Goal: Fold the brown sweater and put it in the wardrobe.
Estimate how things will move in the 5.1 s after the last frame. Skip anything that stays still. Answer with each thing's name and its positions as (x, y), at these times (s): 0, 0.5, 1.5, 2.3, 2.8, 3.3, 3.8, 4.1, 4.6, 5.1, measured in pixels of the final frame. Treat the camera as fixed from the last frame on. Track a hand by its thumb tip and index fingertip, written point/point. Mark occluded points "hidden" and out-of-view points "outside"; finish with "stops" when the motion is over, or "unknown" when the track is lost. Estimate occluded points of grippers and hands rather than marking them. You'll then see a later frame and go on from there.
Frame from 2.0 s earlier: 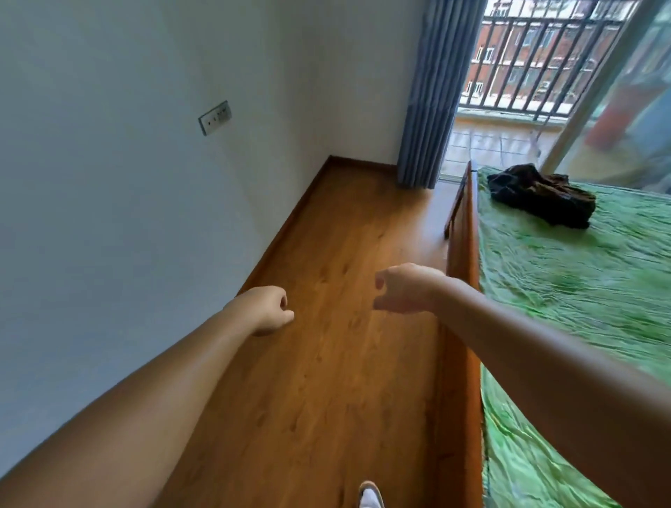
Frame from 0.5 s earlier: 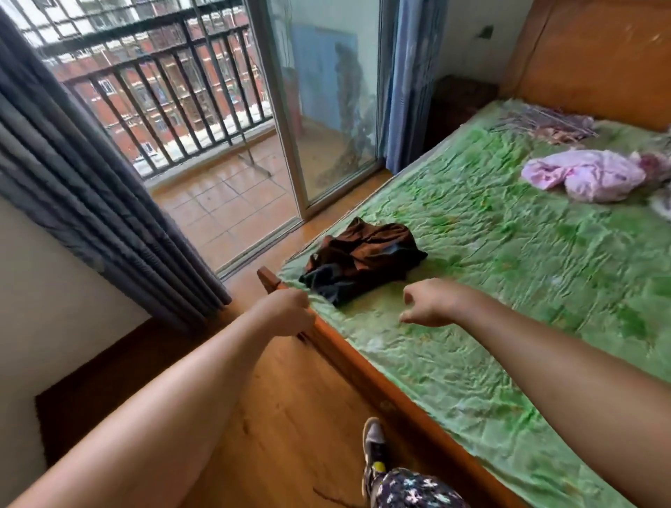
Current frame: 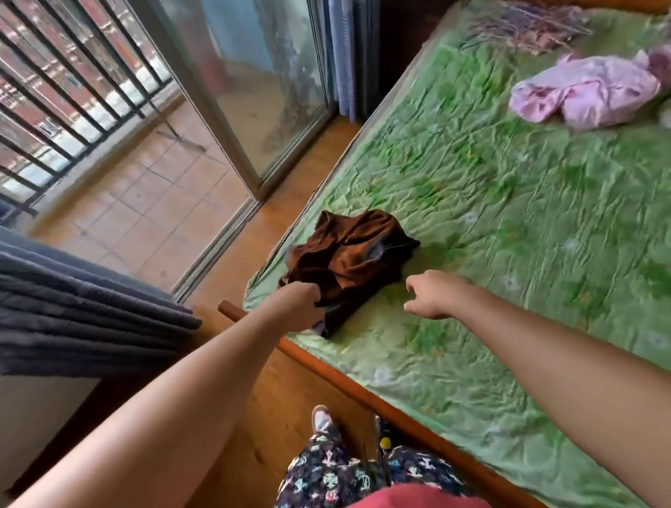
brown sweater with gray trim: (350, 255) (350, 255) (331, 252) (427, 149) outside outside outside outside outside (610, 315)
left hand: (319, 311)/(310, 309) (358, 266)/(358, 258) (332, 204)/(337, 192) outside outside unknown
right hand: (406, 303)/(411, 290) (411, 256)/(409, 248) (376, 237)/(373, 237) (614, 60)/(587, 53) unknown

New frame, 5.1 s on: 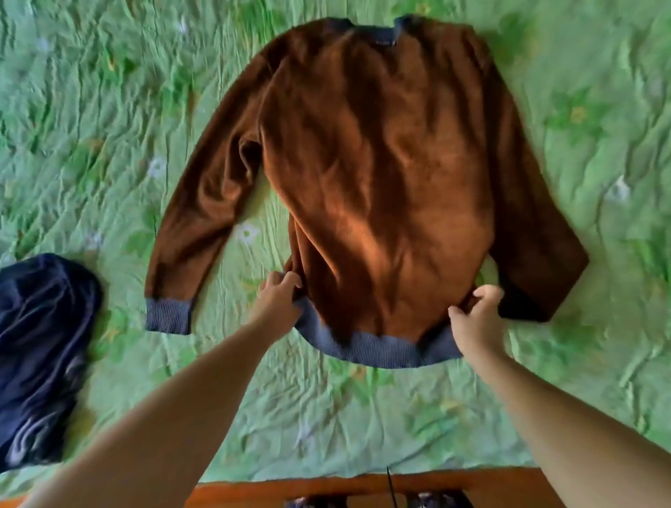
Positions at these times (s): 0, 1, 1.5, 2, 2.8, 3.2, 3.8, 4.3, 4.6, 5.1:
brown sweater with gray trim: (380, 194) (376, 225) (375, 223) (374, 236) (380, 244) (380, 244) (377, 212) (378, 219) (375, 231) (405, 236)
left hand: (296, 309)/(298, 289) (256, 386)/(267, 342) (263, 360)/(270, 341) (220, 384)/(238, 377) (318, 304)/(307, 278) (325, 196)/(312, 160) (270, 84)/(263, 87) (209, 147)/(191, 148) (195, 247)/(189, 233) (319, 313)/(328, 308)
right hand: (453, 311)/(470, 296) (463, 402)/(462, 364) (465, 377)/(462, 350) (524, 405)/(498, 384) (417, 318)/(429, 281) (399, 193)/(414, 153) (456, 67)/(473, 54) (345, 189)/(340, 155) (335, 198)/(335, 171) (358, 297)/(359, 298)

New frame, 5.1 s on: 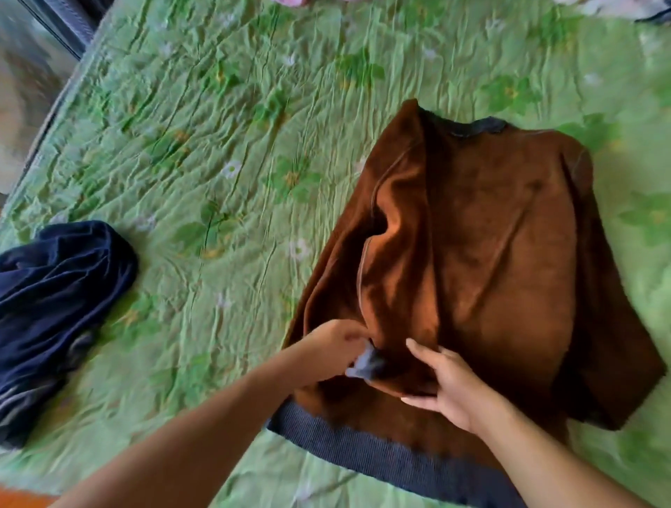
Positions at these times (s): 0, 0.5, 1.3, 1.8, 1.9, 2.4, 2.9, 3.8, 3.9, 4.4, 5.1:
brown sweater with gray trim: (456, 293) (454, 291) (450, 290) (427, 262) (426, 262) (435, 270) (435, 281) (454, 285) (465, 289) (456, 288) (410, 277)
left hand: (361, 349)/(371, 347) (354, 398)/(364, 414) (377, 221)/(372, 199) (305, 203)/(295, 187) (309, 209)/(294, 190) (370, 349)/(376, 333) (336, 380)/(341, 355) (642, 350)/(651, 363) (627, 330)/(653, 365) (504, 359)/(510, 362) (418, 397)/(400, 381)
right hand: (404, 343)/(401, 346) (446, 406)/(450, 364) (416, 191)/(428, 186) (346, 134)/(355, 125) (352, 140)/(365, 125) (408, 366)/(418, 360) (382, 415)/(392, 424) outside/(650, 360) (635, 394)/(634, 367) (549, 365)/(511, 356) (549, 330)/(557, 319)

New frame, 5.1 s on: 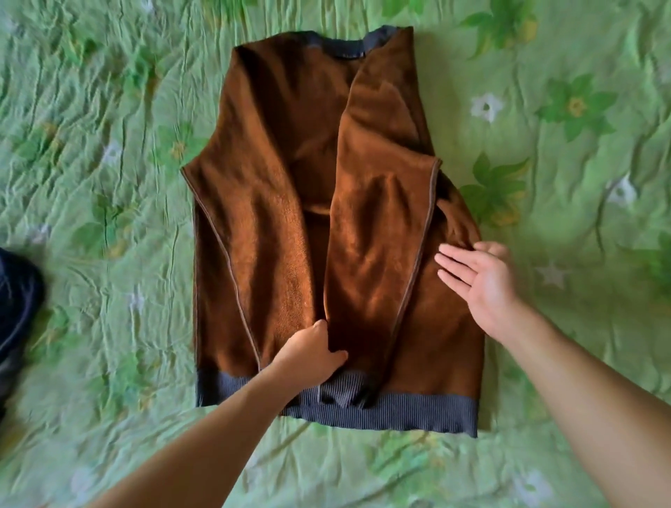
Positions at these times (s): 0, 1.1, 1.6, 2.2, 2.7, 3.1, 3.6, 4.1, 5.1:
brown sweater with gray trim: (325, 230) (342, 221) (340, 225) (340, 225) (340, 225) (333, 218) (335, 170) (337, 191) (338, 292)
left hand: (344, 350)/(329, 337) (404, 81)/(404, 43) (319, 290)/(308, 248) (297, 410)/(303, 350) (250, 384)/(289, 360) (242, 371)/(267, 361) (233, 170)/(248, 132) (268, 290)/(274, 267) (286, 338)/(294, 321)
right hand: (461, 256)/(470, 243) (472, 162)/(454, 163) (350, 290)/(350, 245) (372, 386)/(350, 353) (402, 402)/(365, 363) (402, 377)/(383, 371) (366, 171)/(373, 139) (396, 284)/(382, 272) (386, 339)/(384, 323)

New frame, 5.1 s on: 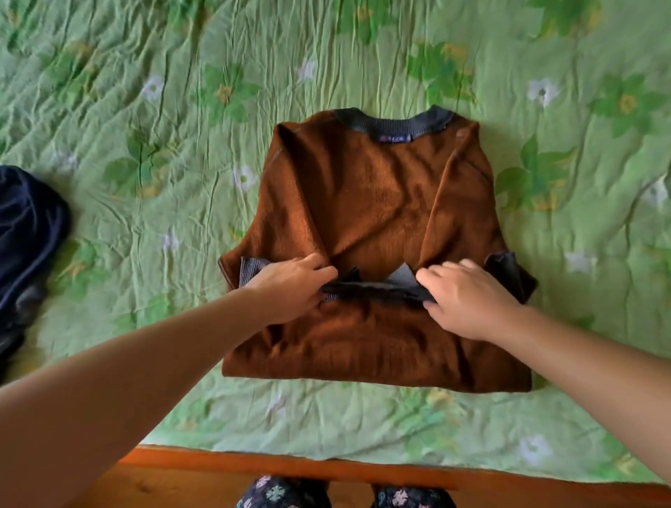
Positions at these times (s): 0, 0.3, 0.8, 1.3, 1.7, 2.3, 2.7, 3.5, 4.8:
brown sweater with gray trim: (377, 257) (382, 250) (384, 213) (384, 213) (384, 213) (384, 213) (360, 227) (443, 214) (420, 251)
left hand: (327, 293)/(335, 279) (317, 224)/(319, 216) (348, 196)/(348, 154) (331, 179)/(322, 140) (327, 255)/(322, 216) (283, 254)/(254, 214) (259, 269)/(244, 267) (541, 293)/(528, 267) (338, 258)/(336, 253)
right hand: (423, 304)/(422, 290) (444, 226)/(430, 220) (396, 204)/(400, 165) (408, 179)/(423, 141) (403, 269)/(414, 228) (405, 265)/(410, 235) (272, 181)/(243, 179) (526, 130)/(496, 141) (486, 231)/(483, 220)

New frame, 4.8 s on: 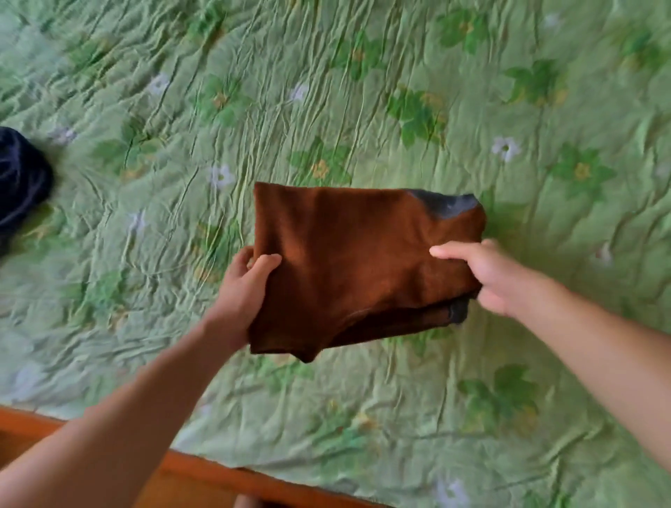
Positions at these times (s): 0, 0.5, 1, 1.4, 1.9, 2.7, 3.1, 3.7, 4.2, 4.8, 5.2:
brown sweater with gray trim: (362, 267) (340, 275) (340, 275) (340, 275) (334, 273) hidden hidden hidden hidden hidden hidden
left hand: (278, 258)/(279, 254) (307, 271)/(304, 221) (292, 276)/(290, 232) (279, 267)/(270, 225) (273, 256)/(276, 225) unknown
right hand: (426, 260)/(430, 251) (333, 277)/(351, 232) (348, 287)/(368, 246) (394, 279)/(424, 253) (395, 289)/(395, 262) unknown

